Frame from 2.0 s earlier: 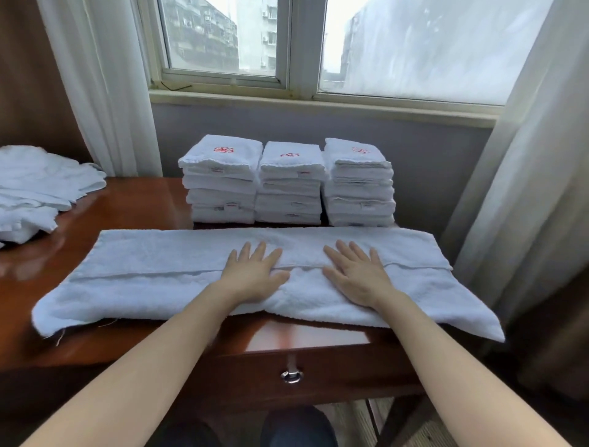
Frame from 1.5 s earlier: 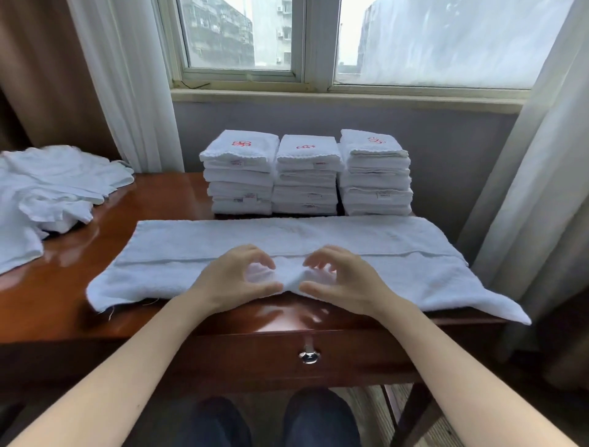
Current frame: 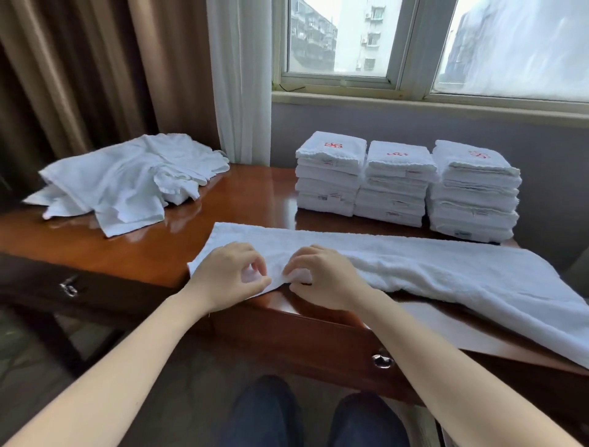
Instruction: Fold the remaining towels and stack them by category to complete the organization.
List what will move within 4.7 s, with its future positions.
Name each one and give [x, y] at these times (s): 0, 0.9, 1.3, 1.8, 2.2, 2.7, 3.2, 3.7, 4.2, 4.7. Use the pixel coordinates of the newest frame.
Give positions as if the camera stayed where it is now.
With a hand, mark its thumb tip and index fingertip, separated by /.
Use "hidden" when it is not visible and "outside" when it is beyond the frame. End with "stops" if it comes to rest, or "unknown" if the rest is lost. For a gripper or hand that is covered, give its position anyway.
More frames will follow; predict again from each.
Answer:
white towel with purple flower emblem: [387, 265] [374, 254] [366, 254] [324, 253] [340, 254] [339, 252] [307, 253] [317, 252] [320, 253] [340, 262]
left hand: [271, 280]/[263, 276] [217, 215]/[228, 210] [257, 232]/[260, 220] [209, 233]/[205, 215] [217, 229]/[221, 211] [322, 256]/[339, 244] [398, 263]/[401, 259] [410, 230]/[402, 233] [408, 236]/[409, 226] [470, 281]/[465, 256]
right hand: [292, 279]/[284, 275] [291, 215]/[284, 222] [282, 224]/[278, 229] [238, 219]/[232, 225] [257, 228]/[249, 222] [362, 263]/[348, 251] [460, 285]/[441, 267] [504, 237]/[491, 216] [488, 241]/[483, 237] [510, 258]/[507, 252]

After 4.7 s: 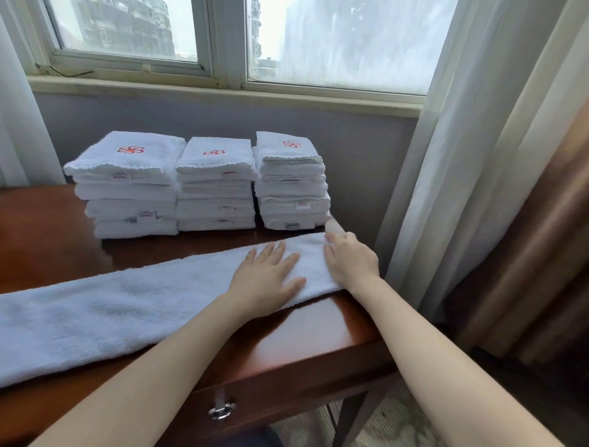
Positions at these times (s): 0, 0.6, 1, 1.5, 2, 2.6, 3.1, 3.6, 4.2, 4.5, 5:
white towel with purple flower emblem: [166, 300] [102, 317] [167, 300] [132, 306] [123, 315] [155, 300] [196, 308] [221, 305] [245, 282] [202, 292] [209, 291]
left hand: [300, 276]/[296, 250] [188, 272]/[189, 249] outside/[0, 294] outside outside outside [122, 249]/[132, 224] [134, 279]/[154, 259] [156, 292]/[138, 257] [91, 301]/[85, 260] [72, 288]/[81, 275]
right hand: [329, 242]/[328, 234] [210, 267]/[202, 252] [34, 323]/[37, 309] outside outside outside [99, 232]/[99, 241] [182, 282]/[192, 241] [176, 286]/[177, 256] [119, 297]/[128, 262] [128, 288]/[129, 266]

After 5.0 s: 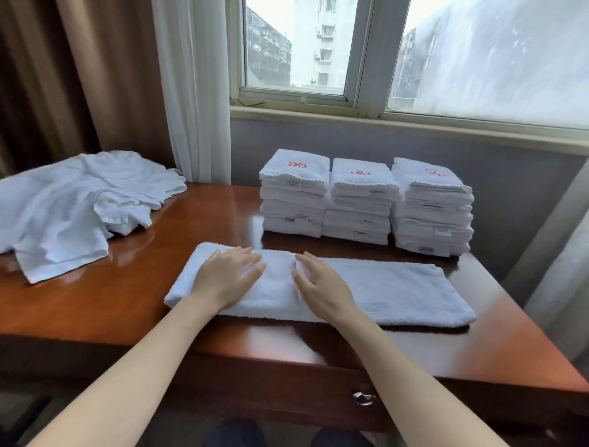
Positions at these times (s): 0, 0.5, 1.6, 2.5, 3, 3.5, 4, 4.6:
white towel with purple flower emblem: [354, 290] [284, 284] [293, 274] [240, 281] [246, 285] [256, 279] [286, 291] [321, 294]
left hand: [261, 261]/[262, 253] [397, 290]/[397, 268] [300, 222]/[305, 218] [188, 234]/[207, 208] [219, 251]/[227, 238] [226, 256]/[218, 243] [269, 282]/[239, 282] [291, 319]/[300, 275]
right hand: [297, 271]/[294, 254] [432, 289]/[435, 265] [326, 221]/[320, 198] [240, 261]/[244, 247] [245, 265]/[246, 245] [277, 267]/[270, 263] [343, 281]/[356, 257] [370, 314]/[358, 293]

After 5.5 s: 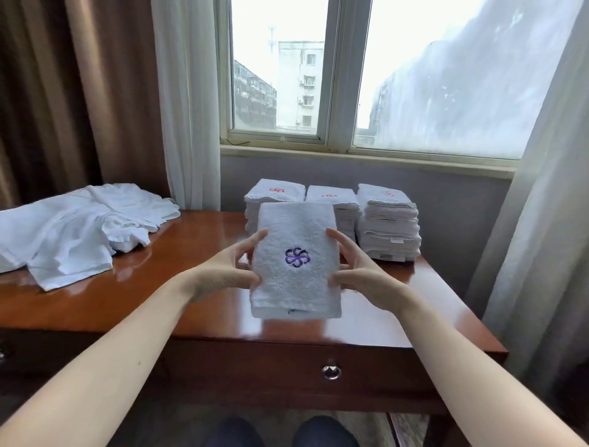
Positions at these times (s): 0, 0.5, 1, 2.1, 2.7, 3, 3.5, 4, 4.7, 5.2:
white towel with purple flower emblem: [295, 260] [278, 173] [275, 157] [275, 180] stops
white towel with red flower emblem: hidden hidden hidden hidden [95, 246] [95, 246] [95, 246] [95, 234] [118, 231] [125, 274]
left hand: [262, 285]/[271, 232] [242, 193]/[255, 149] [251, 161]/[259, 137] [232, 192]/[227, 175] [76, 229]/[75, 210] [72, 217]/[69, 202] [79, 200]/[83, 190] [79, 204]/[83, 193] [143, 232]/[139, 247] [192, 267]/[198, 265]
right hand: [330, 284]/[324, 232] [308, 199]/[303, 152] [296, 165]/[293, 137] [256, 181]/[249, 172] [130, 226]/[115, 214] [115, 215]/[105, 206] [105, 202]/[103, 190] [114, 191]/[117, 199] [190, 240]/[190, 247] [212, 274]/[206, 283]

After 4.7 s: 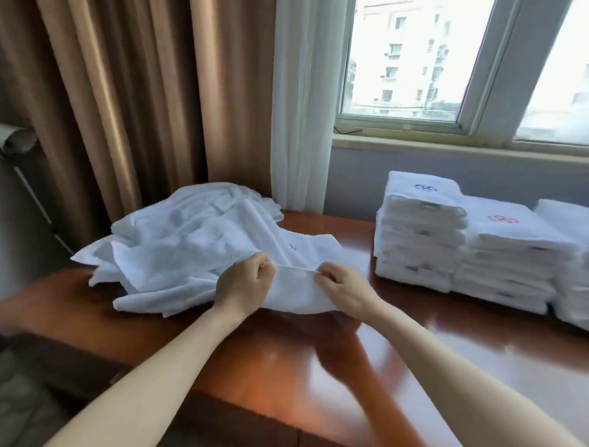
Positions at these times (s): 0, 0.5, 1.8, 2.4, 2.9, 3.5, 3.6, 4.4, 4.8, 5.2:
white towel with red flower emblem: [239, 258] [248, 321] [349, 377] [386, 393] [402, 418] [453, 400] [453, 395] [409, 391] [411, 401] [414, 394]
left hand: [266, 261]/[260, 279] [327, 321]/[331, 315] [496, 349]/[505, 348] [556, 372]/[575, 377] [469, 338]/[470, 339] [491, 277]/[495, 275] [491, 283]/[496, 280] [531, 377]/[525, 373] [543, 405]/[509, 403] [528, 398]/[522, 366]
right hand: [318, 275]/[319, 286] [360, 342]/[349, 352] [564, 362]/[525, 335] outside outside/[559, 365] outside outside outside outside [581, 419]/[567, 383]

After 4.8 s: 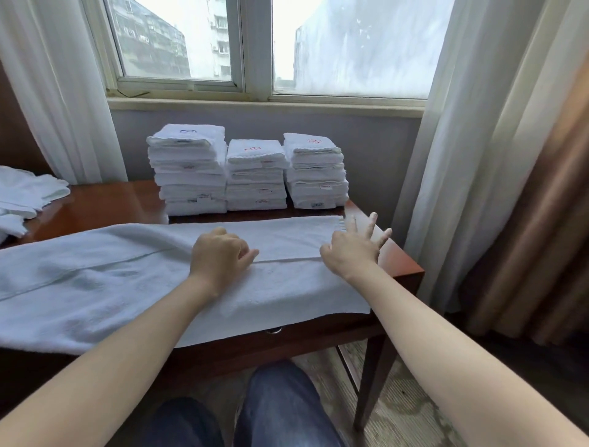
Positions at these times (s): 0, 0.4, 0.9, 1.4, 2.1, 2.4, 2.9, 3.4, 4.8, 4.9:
white towel with red flower emblem: [170, 281] [183, 280] [231, 267] [253, 267] [246, 259] [237, 250] [229, 253] [230, 257] [218, 257] [214, 259]
left hand: [255, 248]/[242, 257] [257, 251]/[260, 236] [305, 239]/[305, 225] [239, 227]/[248, 220] [49, 269]/[64, 244] [65, 255]/[67, 259] [28, 243]/[40, 259] [44, 247]/[21, 259] [14, 268]/[9, 254] [5, 277]/[6, 256]
right hand: [331, 245]/[337, 245] [281, 249]/[283, 236] [324, 237]/[323, 223] [268, 227]/[263, 213] [105, 273]/[99, 262] [103, 235]/[113, 243] [74, 210]/[80, 219] [96, 228]/[83, 234] [42, 279]/[44, 269] [33, 303]/[43, 283]

